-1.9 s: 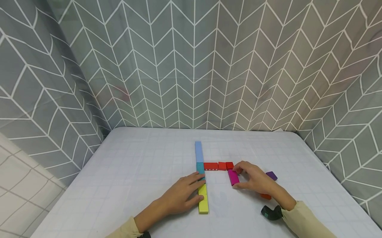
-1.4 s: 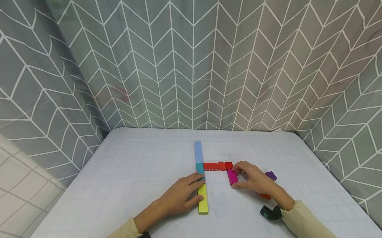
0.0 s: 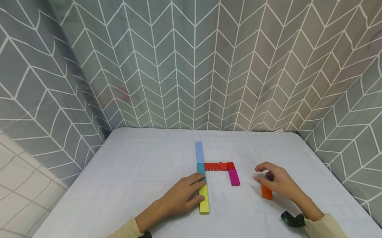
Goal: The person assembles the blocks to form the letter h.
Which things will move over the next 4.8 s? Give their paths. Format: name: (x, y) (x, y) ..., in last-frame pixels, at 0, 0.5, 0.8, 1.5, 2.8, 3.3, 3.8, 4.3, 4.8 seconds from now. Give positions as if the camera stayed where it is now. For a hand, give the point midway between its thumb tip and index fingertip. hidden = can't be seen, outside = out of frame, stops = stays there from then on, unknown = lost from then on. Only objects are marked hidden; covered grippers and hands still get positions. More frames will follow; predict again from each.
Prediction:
orange rectangular block: (266, 191) (266, 191) (266, 191) (266, 190) (248, 190) (244, 196) (244, 198) (243, 198) (242, 196)
right hand: (255, 176) (259, 180) (260, 185) (262, 194) (245, 193) (240, 201) (239, 203) (238, 202) (236, 199)

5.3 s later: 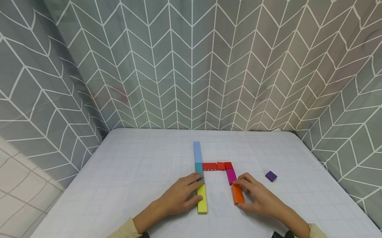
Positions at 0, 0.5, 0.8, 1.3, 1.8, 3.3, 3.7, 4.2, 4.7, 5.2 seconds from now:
small purple block: (271, 176) (271, 176) (271, 176) (271, 176) (271, 176) (268, 177) (268, 177) (268, 177) (265, 177) (263, 178)
right hand: (233, 198) (234, 198) (233, 198) (240, 188) (263, 176) (267, 181) (267, 180) (266, 180) (264, 182) (261, 182)

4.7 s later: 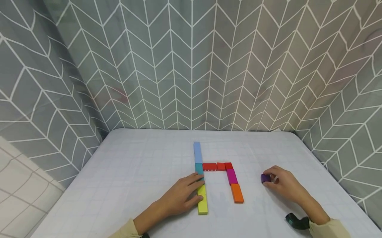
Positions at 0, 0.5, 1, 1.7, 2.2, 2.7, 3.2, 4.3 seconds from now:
small purple block: (266, 178) (263, 178) (262, 178) (257, 180) (251, 189) (247, 196) (244, 204) hidden
right hand: (264, 182) (261, 182) (261, 182) (255, 184) (249, 193) (244, 201) (241, 210) unknown

